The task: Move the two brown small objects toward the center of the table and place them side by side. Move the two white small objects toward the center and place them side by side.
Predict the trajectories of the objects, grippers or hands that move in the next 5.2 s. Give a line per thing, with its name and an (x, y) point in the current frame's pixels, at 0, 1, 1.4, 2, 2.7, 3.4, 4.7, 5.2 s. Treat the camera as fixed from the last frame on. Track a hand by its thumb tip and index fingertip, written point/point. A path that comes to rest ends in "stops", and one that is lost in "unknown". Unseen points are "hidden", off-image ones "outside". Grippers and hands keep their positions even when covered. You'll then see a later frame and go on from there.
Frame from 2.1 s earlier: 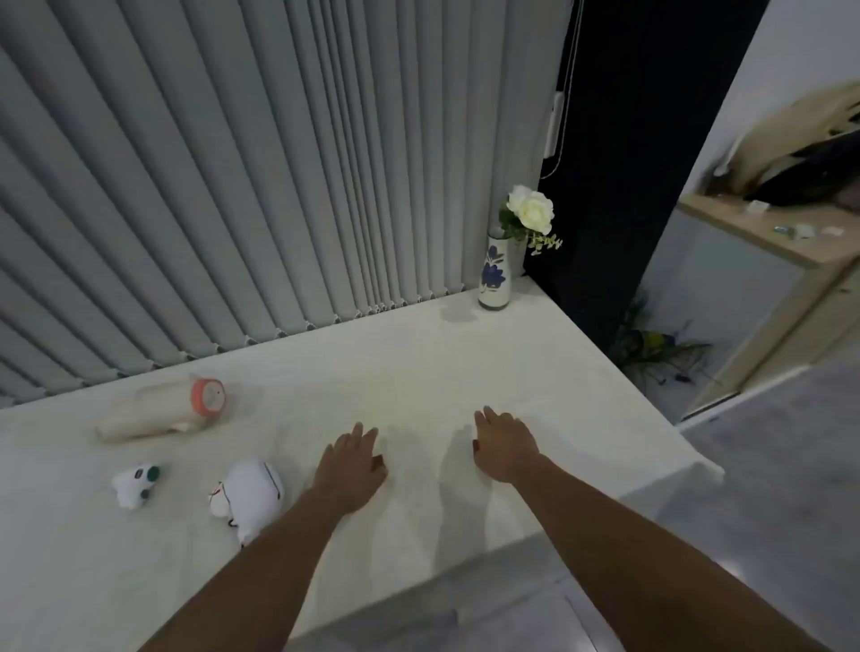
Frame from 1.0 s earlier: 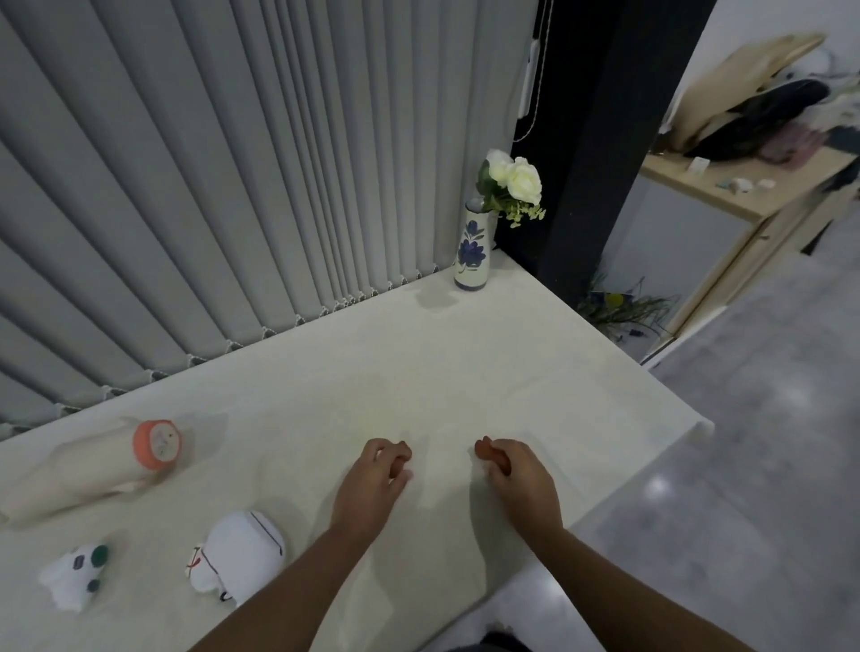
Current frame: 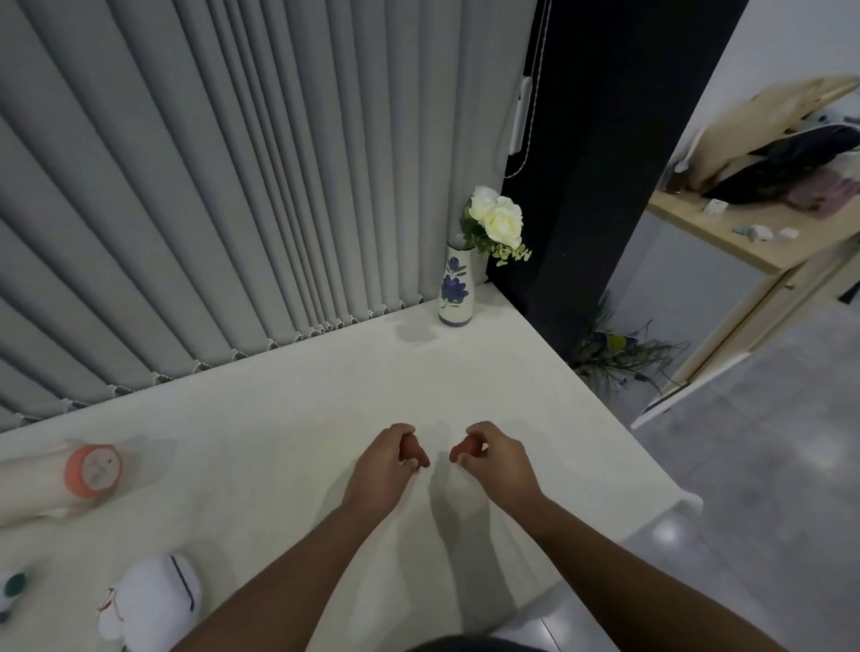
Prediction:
small brown figurine: (414, 449) (442, 458) (433, 446) (439, 448) (439, 453) hidden (434, 456) (434, 456)
larger white cat figurine with blue cord: (152, 604) (152, 604) (152, 604) (152, 604) (152, 604) (152, 604) (152, 604) (119, 602)
left hand: (406, 465)/(416, 435) (431, 468)/(447, 445) (420, 458)/(437, 435) (429, 460)/(440, 432) (428, 461)/(440, 435) (382, 475)/(378, 444) outside outside
right hand: (464, 458)/(467, 437) (471, 469)/(469, 453) (467, 462)/(457, 444) (478, 468)/(463, 461) (468, 462)/(476, 463) (447, 478)/(461, 431) outside/(131, 600) (121, 651)/(132, 592)

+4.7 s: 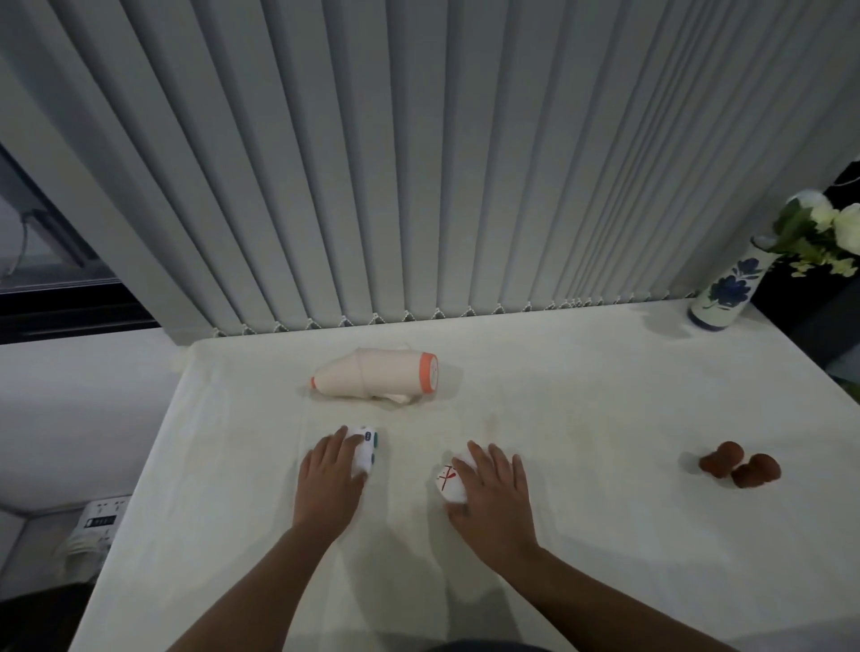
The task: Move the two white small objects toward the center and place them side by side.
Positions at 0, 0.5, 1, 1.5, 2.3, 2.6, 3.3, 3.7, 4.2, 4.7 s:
small white cat figurine: (363, 450) (365, 452) (388, 446) (422, 449) (491, 430) (549, 425) (561, 429) (561, 427) (562, 433) (563, 423)
larger white cat figurine with blue cord: (453, 481) (448, 479) (458, 464) (471, 450) (556, 434) (613, 430) (622, 437) stops
left hand: (364, 473)/(359, 440) (355, 470)/(357, 437) (376, 455)/(376, 435) (411, 454)/(410, 442) (498, 428)/(491, 415) (560, 417)/(556, 401) (576, 416)/(577, 398) (581, 411)/(582, 396) (581, 416)/(584, 397) (579, 405)/(586, 381)
right hand: (449, 525)/(458, 480) (448, 515)/(453, 475) (457, 478)/(461, 459) (467, 458)/(470, 435) (565, 431)/(557, 421) (634, 421)/(620, 416) (645, 425)/(635, 424) (647, 428)/(635, 416) (642, 431)/(632, 410) (650, 424)/(640, 406)

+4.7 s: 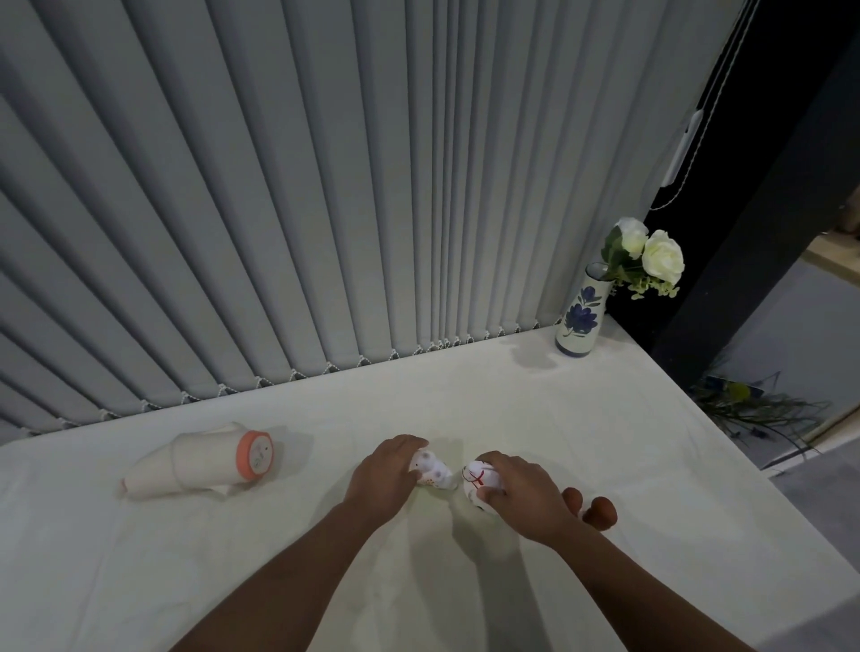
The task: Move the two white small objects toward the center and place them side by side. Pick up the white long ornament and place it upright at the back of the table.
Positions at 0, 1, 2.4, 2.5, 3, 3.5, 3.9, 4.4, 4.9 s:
small white cat figurine: (431, 469) (456, 469) stops
larger white cat figurine with blue cord: (481, 484) (525, 486) stops
tall white and pink doll ornament: (200, 462) (200, 462) (200, 459) (205, 454) (211, 441) (173, 462) (160, 475) (170, 471) (208, 450)
left hand: (415, 468)/(425, 437) (262, 498)/(254, 472) (129, 500)/(117, 454) (131, 495)/(120, 450) (123, 481)/(132, 448) (124, 474)/(119, 437) (112, 465)/(114, 436) (122, 469)/(135, 431) (166, 465)/(179, 428)
right hand: (482, 484)/(476, 461) (382, 499)/(396, 441) (180, 508)/(180, 451) (179, 500)/(186, 443) (203, 491)/(197, 427) (156, 498)/(181, 431) (127, 514)/(146, 454) (134, 493)/(146, 435) (193, 461)/(184, 428)

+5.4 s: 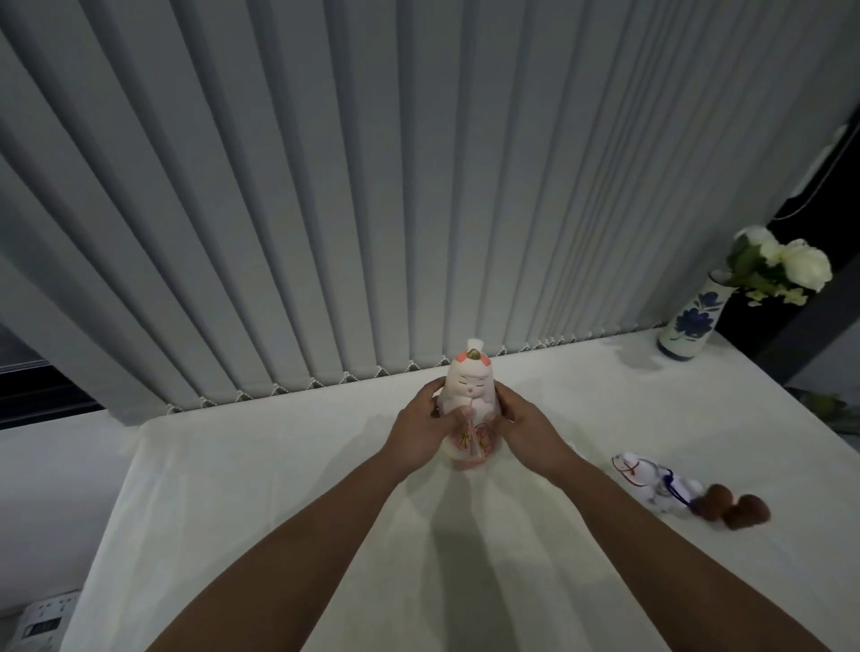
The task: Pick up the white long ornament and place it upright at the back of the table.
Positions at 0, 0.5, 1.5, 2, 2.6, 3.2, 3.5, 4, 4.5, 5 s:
tall white and pink doll ornament: (469, 406) (539, 395) (572, 402) (557, 392) (586, 349) (715, 335) (713, 325) (696, 310) (692, 312) (681, 302)
left hand: (475, 409)/(460, 380) (550, 399)/(528, 373) (583, 432)/(538, 394) (564, 429)/(542, 387) (583, 382)/(569, 339) (721, 367)/(702, 331) (716, 356)/(701, 323) (697, 337)/(684, 306) (690, 335)/(672, 305) (671, 329)/(660, 306)
right hand: (486, 415)/(471, 384) (557, 409)/(535, 377) (587, 432)/(573, 394) (573, 420)/(563, 385) (596, 377)/(594, 341) (728, 365)/(722, 331) (725, 353)/(714, 322) (704, 334)/(699, 314) stops

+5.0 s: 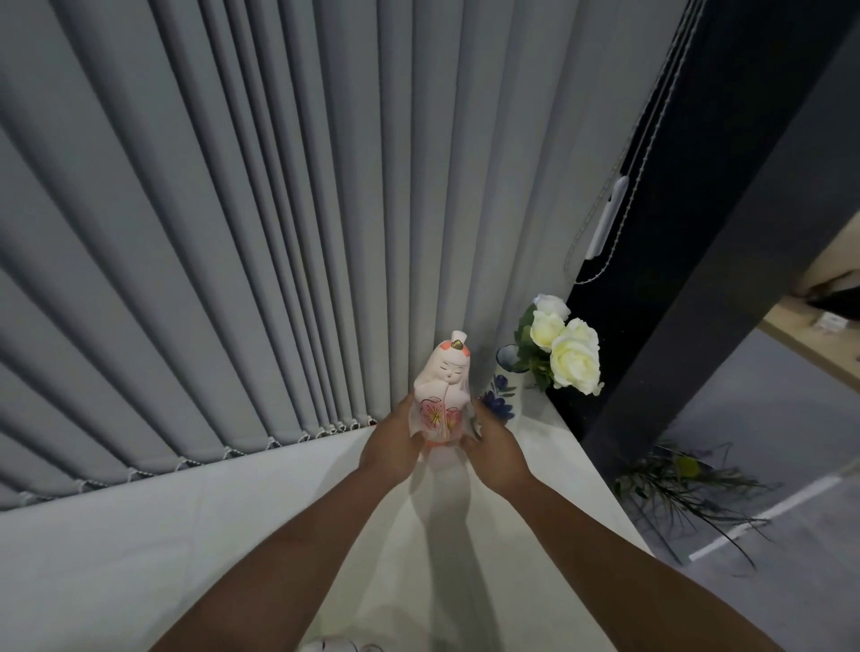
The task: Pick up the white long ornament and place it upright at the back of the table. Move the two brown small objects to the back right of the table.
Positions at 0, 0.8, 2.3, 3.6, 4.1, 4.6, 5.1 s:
small brown figurine: outside outside (527, 609) (549, 502) (544, 503) (559, 493) (559, 493)
small brown figurine: outside outside (584, 596) (574, 493) (568, 493) (581, 482) (581, 482)
left hand: (426, 430)/(422, 394) outside/(463, 614) (534, 623)/(523, 593) (561, 514)/(554, 509) (562, 519)/(543, 492) (546, 528)/(518, 476) (413, 553)/(408, 507)
right hand: (458, 433)/(461, 407) outside/(490, 610) (591, 594)/(576, 563) (581, 493)/(569, 484) (579, 496)/(565, 480) (590, 487)/(565, 459) (541, 571)/(512, 519)

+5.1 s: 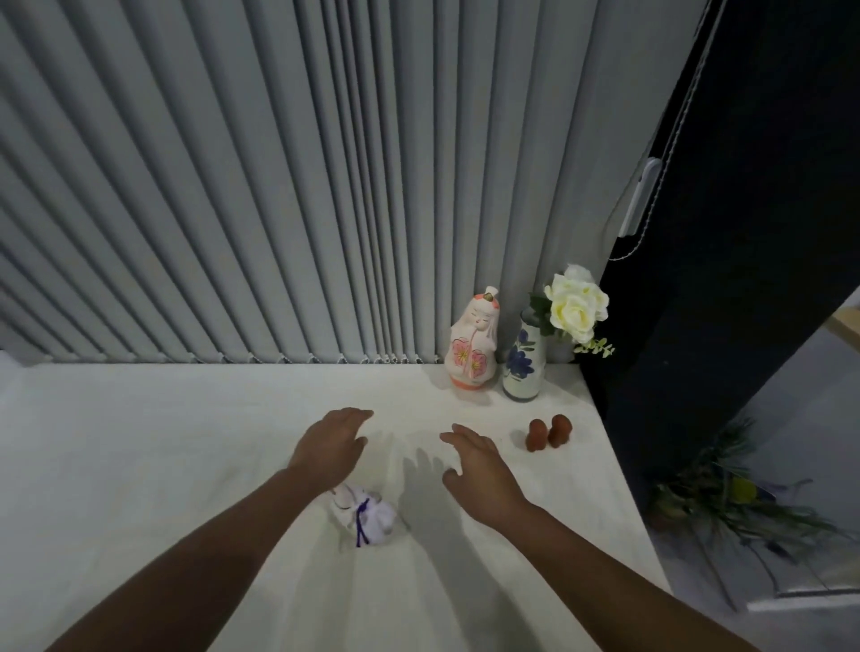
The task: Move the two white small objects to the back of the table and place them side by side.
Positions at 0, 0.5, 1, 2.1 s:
small white cat figurine: (264, 483) (277, 492) (250, 485) (366, 405)
larger white cat figurine with blue cord: (363, 515) (314, 510) (284, 514) (412, 433)
left hand: (362, 436)/(369, 408) (258, 497)/(276, 458) (229, 481)/(251, 459) (351, 396)/(371, 382)
right hand: (450, 468)/(441, 430) (283, 532)/(296, 504) (259, 507)/(271, 489) (402, 422)/(407, 407)

